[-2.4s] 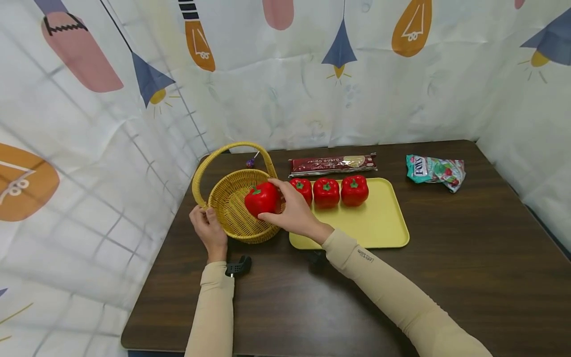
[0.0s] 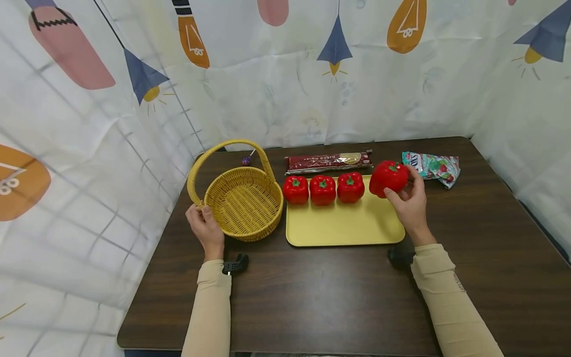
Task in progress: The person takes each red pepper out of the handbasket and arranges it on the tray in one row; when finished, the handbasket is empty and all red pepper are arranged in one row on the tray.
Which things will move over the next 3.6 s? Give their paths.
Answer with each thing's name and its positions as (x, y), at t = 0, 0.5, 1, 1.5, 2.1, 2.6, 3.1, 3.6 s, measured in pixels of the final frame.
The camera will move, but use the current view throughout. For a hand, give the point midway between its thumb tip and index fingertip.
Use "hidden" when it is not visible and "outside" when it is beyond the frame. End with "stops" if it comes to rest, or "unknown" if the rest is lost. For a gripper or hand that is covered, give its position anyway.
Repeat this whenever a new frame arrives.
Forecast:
red bell pepper: (389, 178) (392, 181) (386, 186) (384, 189) (381, 188) stops
right hand: (391, 176) (393, 178) (386, 185) (383, 187) (381, 186) (380, 186) (380, 186) (389, 178)

